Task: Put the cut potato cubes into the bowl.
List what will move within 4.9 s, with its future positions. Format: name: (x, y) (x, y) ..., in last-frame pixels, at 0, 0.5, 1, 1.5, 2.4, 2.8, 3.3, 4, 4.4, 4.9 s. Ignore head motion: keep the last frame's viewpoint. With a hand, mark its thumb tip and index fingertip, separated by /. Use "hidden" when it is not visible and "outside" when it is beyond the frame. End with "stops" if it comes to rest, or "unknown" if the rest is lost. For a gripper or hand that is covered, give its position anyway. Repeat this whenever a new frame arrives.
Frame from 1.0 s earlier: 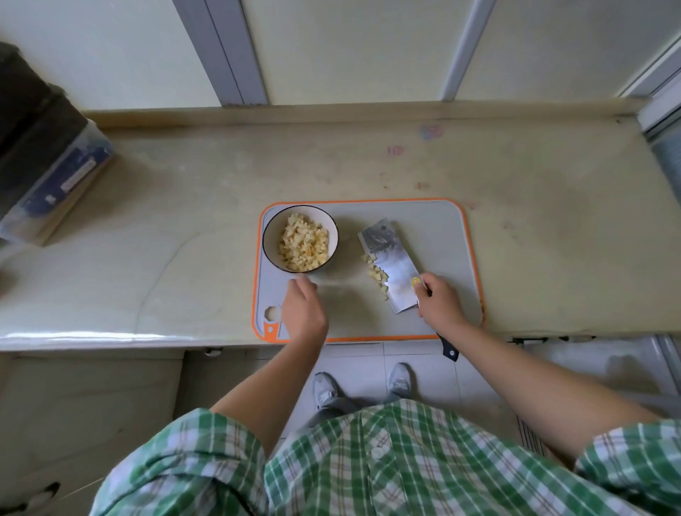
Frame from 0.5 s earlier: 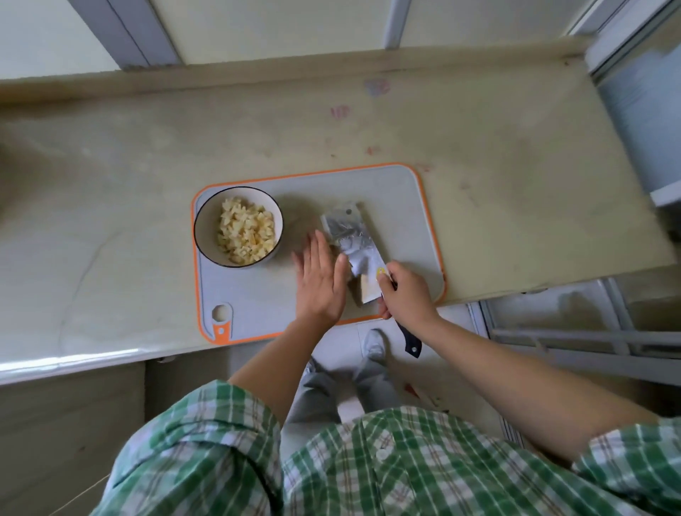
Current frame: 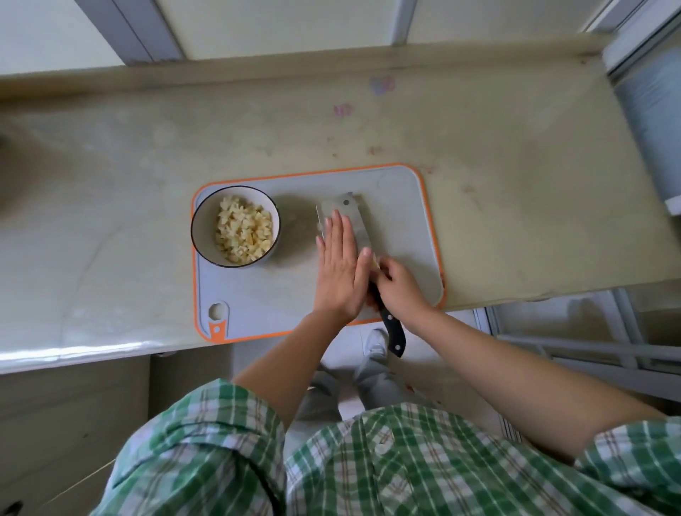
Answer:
steel cleaver with black handle: (358, 245) (305, 200) (281, 224) (282, 234) (349, 228) (335, 239) (344, 239) (350, 268) (346, 247) (294, 231)
small pile of potato cubes: (303, 220) (285, 196) (256, 220) (257, 209) hidden hidden hidden hidden hidden hidden
single small potato piece: hidden (322, 266) (322, 266) (322, 266) (322, 266) (322, 266) (322, 266) (321, 267) (324, 242) hidden
left hand: (363, 247)/(343, 216) (274, 206)/(259, 172) (261, 254)/(256, 211) (266, 232)/(268, 192) (253, 246)/(253, 248) (248, 270)/(256, 259) (252, 297)/(258, 287) (326, 294)/(312, 267) (327, 276)/(312, 253) (258, 248)/(248, 221)
right hand: (369, 264)/(370, 279) (328, 215)/(329, 232) (303, 230)/(306, 245) (304, 235)/(309, 251) (370, 235)/(372, 251) (355, 244)/(359, 258) (365, 243)/(373, 260) (371, 275)/(383, 288) (371, 256)/(380, 272) (324, 235)/(329, 250)

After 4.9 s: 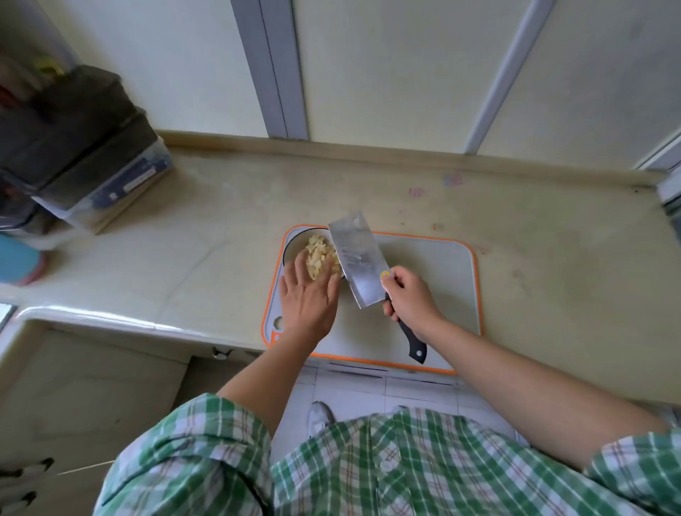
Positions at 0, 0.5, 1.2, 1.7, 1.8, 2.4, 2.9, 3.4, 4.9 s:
steel cleaver with black handle: (364, 267) (334, 251) (297, 278) (297, 271) (301, 266) (377, 247) (359, 261) (321, 261) (507, 292)
white bowl with dark rim: (314, 253) (314, 253) (314, 253) (314, 253) (314, 253) (318, 260) (310, 262) (232, 262) (246, 260)
left hand: (333, 274)/(329, 253) (321, 240)/(340, 258) (287, 270)/(301, 271) (282, 263)/(291, 262) (286, 259)/(294, 258) (300, 271)/(295, 289) (290, 279)/(297, 286) (227, 284)/(241, 292) (404, 282)/(403, 264)
right hand: (386, 276)/(389, 289) (369, 286)/(360, 267) (309, 262)/(303, 251) (337, 258)/(336, 245) (326, 267)/(329, 243) (384, 266)/(389, 281) (371, 285)/(374, 291) (332, 280)/(335, 288) (510, 331)/(520, 306)

